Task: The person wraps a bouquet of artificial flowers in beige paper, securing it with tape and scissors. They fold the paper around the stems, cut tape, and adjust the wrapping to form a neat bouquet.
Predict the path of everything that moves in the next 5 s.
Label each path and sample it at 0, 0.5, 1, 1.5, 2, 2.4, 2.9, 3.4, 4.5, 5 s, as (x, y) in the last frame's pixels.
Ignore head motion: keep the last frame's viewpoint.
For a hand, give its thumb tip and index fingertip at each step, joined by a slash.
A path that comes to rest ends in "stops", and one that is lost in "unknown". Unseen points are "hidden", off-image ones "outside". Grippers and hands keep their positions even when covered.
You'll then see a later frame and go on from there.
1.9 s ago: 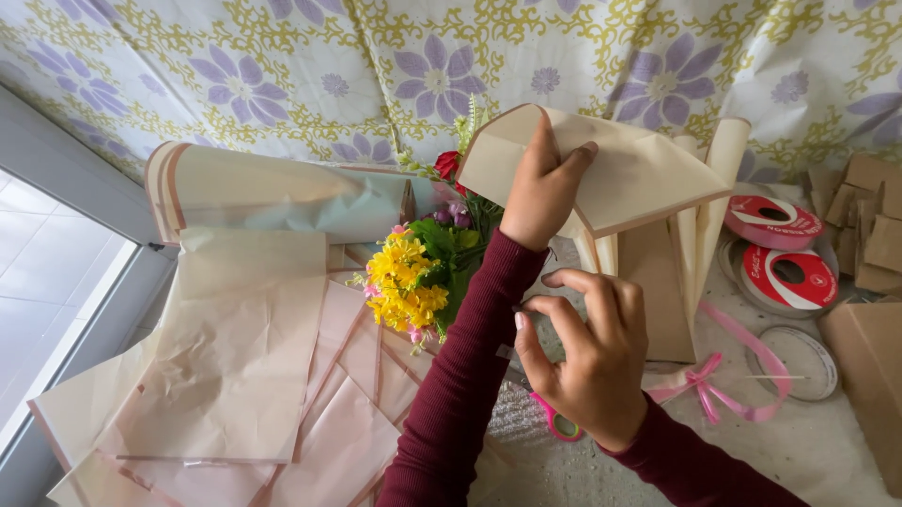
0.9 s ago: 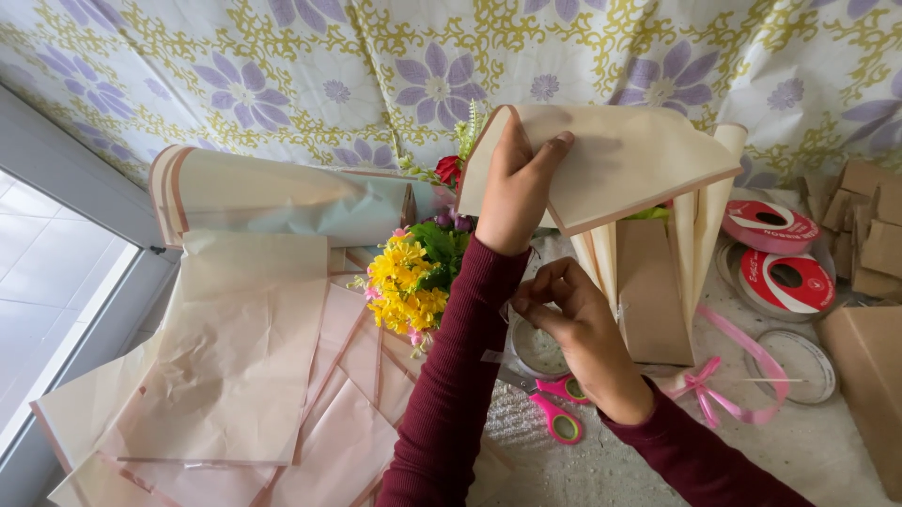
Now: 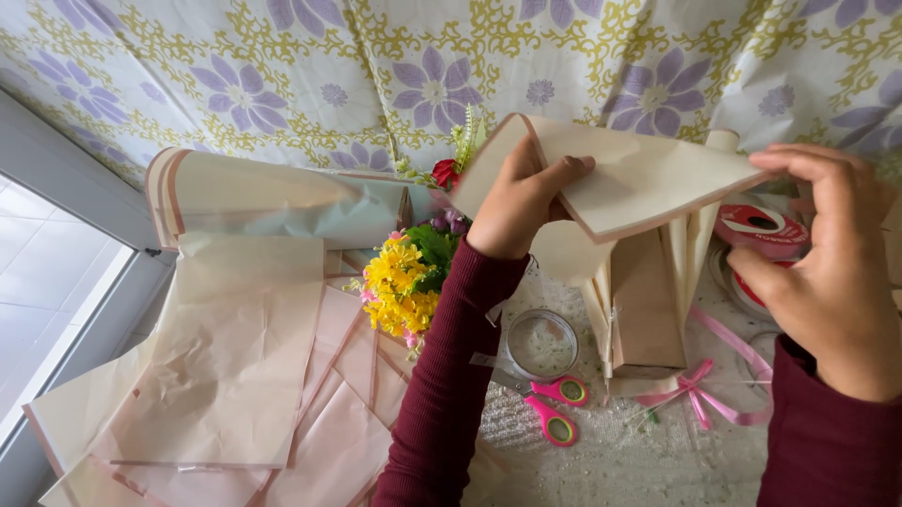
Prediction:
beige wrapping paper sheet with rose-gold border: (613, 180) (700, 187) (716, 199) (651, 194) (656, 191) (651, 231) (611, 277) (635, 291) (638, 285) (637, 270)
left hand: (589, 161)/(582, 149) (628, 188)/(616, 134) (682, 236)/(704, 170) (551, 131)/(574, 135) (543, 126)/(558, 121) (587, 162)/(575, 134) (604, 193)/(600, 174) (624, 231)/(633, 208) (656, 204)/(676, 199) (651, 166)/(645, 148)
right hand: (734, 233)/(760, 168) (820, 183)/(846, 173) (796, 192)/(761, 178) (697, 245)/(699, 216) (702, 269)/(776, 265) (725, 297)/(754, 267) (659, 328)/(630, 275) (685, 346)/(637, 299) (647, 368)/(638, 323) (657, 348)/(641, 307)

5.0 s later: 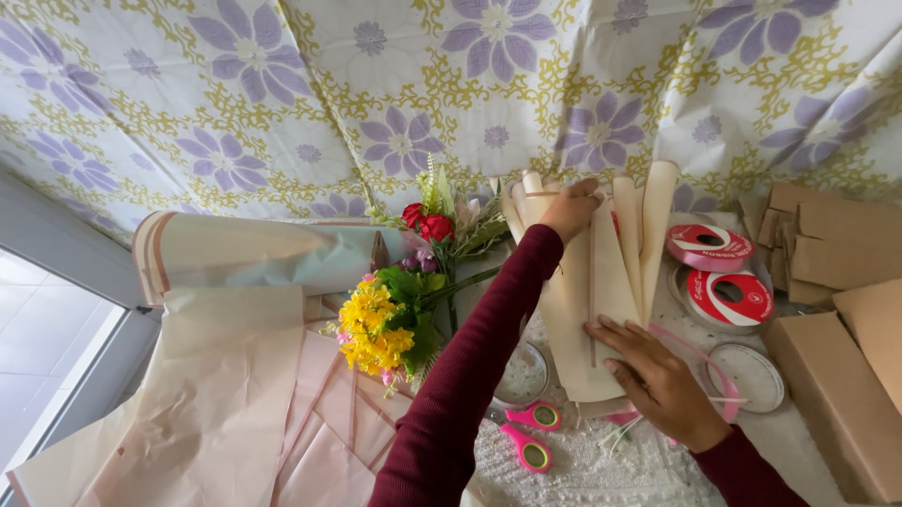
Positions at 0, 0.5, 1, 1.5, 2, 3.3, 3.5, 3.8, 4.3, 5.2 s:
beige wrapping paper sheet with rose-gold border: (592, 293) (583, 274) stops
left hand: (599, 196)/(595, 180) (614, 303)/(623, 302) (593, 309)/(611, 309) (583, 312)/(614, 312) (584, 316)/(616, 314) (604, 364)/(593, 316) stops
right hand: (608, 365)/(590, 327) (610, 365)/(594, 329) (594, 371)/(581, 356) (536, 390)/(518, 391) (538, 391)/(523, 395) (607, 328)/(612, 323) stops

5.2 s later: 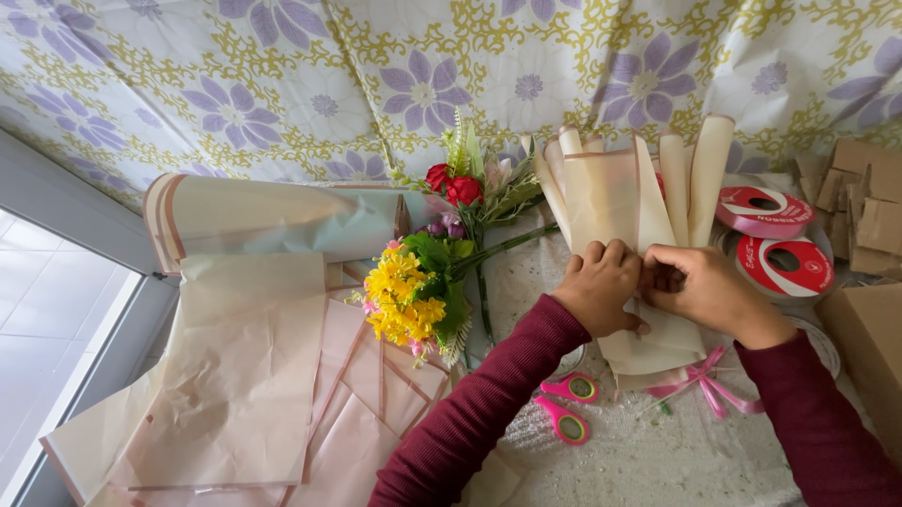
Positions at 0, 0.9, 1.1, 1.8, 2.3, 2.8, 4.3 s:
beige wrapping paper sheet with rose-gold border: (626, 244) (624, 244) (624, 244) (621, 244) (621, 244) (621, 244) (634, 266)
left hand: (646, 332)/(633, 276) (645, 333)/(632, 270) (646, 332)/(632, 270) (645, 332)/(632, 267) (645, 334)/(631, 270) (644, 334)/(630, 270) (605, 212)/(606, 192)
right hand: (647, 294)/(653, 287) (646, 301)/(652, 285) (641, 304)/(653, 287) (643, 299)/(648, 268) (641, 275)/(653, 257) (654, 286)/(663, 260) (641, 314)/(626, 261)

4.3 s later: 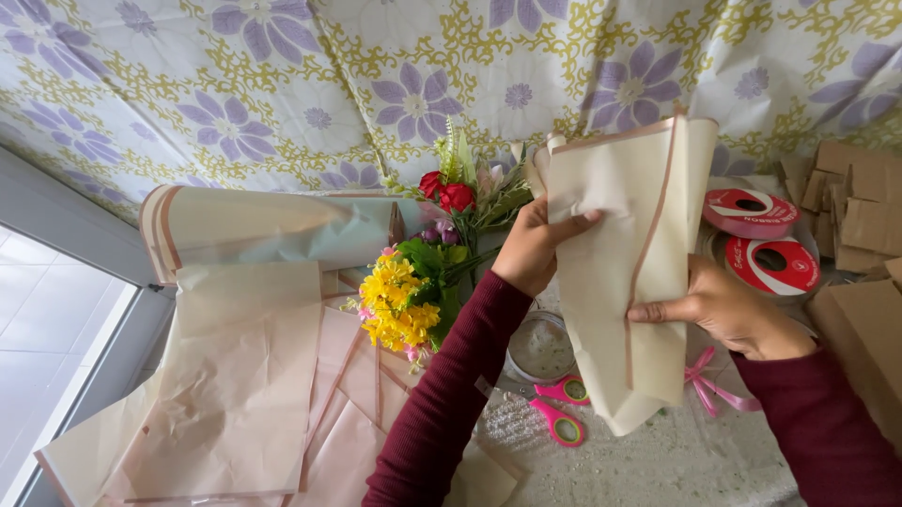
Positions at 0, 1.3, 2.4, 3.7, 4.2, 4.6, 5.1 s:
beige wrapping paper sheet with rose-gold border: (624, 268) (553, 288) (817, 238) outside (885, 212) (874, 209) (889, 211)
pink flower bouquet in cardboard box with beige paper folds: (540, 166) (540, 166) (635, 248) (694, 221) (678, 226) (680, 216) (684, 220)
left hand: (595, 216)/(596, 196) (476, 178)/(480, 184) (644, 308)/(569, 268) (670, 370)/(664, 279) (677, 369)/(669, 284) (671, 362)/(672, 293) (671, 360)/(666, 287)
right hand: (632, 315)/(617, 264) (611, 332)/(601, 337) (804, 280)/(812, 250) (837, 274)/(756, 245) (822, 299)/(763, 275) (823, 304)/(743, 252) (809, 306)/(746, 254)

